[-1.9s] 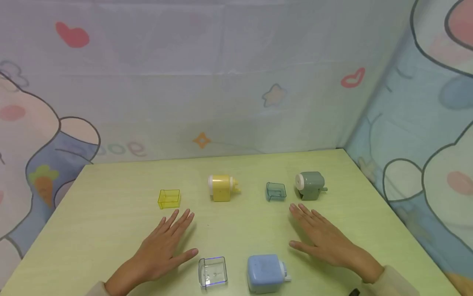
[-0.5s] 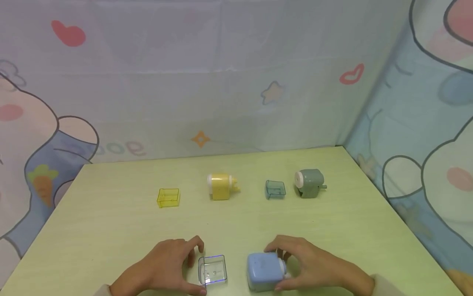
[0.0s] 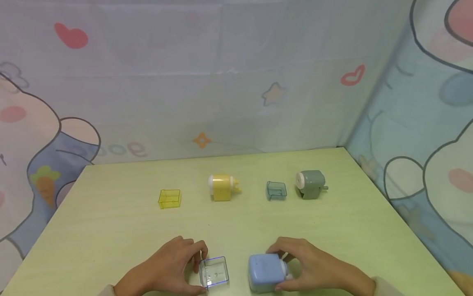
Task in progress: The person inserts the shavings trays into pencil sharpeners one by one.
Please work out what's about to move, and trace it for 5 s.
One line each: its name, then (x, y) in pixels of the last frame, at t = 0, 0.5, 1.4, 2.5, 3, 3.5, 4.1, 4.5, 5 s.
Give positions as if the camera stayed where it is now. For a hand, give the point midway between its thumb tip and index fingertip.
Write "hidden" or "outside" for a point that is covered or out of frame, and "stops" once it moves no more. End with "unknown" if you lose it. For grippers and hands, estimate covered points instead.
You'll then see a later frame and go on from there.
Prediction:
clear blue-edged shavings tray: (214, 272) (217, 272) (228, 270) (237, 271) (237, 271) (238, 273) (240, 277) stops
left hand: (214, 265) (216, 264) (227, 264) (237, 263) (238, 265) (238, 266) (242, 270) (245, 270) (246, 270)

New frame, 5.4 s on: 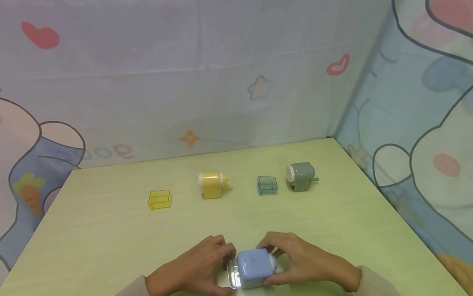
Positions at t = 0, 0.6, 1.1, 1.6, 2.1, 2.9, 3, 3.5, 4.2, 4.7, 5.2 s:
left hand: (240, 266) (240, 266) (244, 264) (246, 264) (248, 264) (250, 265) (251, 265) (251, 265) (246, 260) (242, 240) (248, 227)
right hand: (266, 258) (266, 258) (266, 258) (266, 258) (266, 259) (266, 259) (266, 259) (267, 259) (283, 252) (290, 240) (294, 233)

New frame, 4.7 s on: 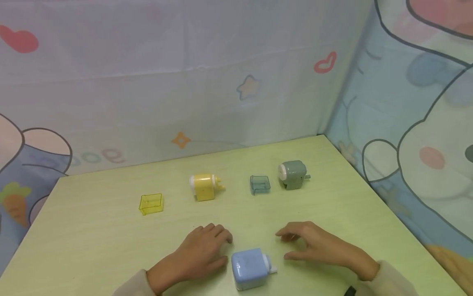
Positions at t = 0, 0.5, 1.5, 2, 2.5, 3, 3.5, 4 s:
left hand: (236, 241) (242, 227) (252, 206) (252, 199) (253, 196) (254, 193) (255, 189) (257, 188)
right hand: (283, 238) (288, 231) (300, 214) (304, 206) (306, 201) (308, 193) (309, 183) (307, 178)

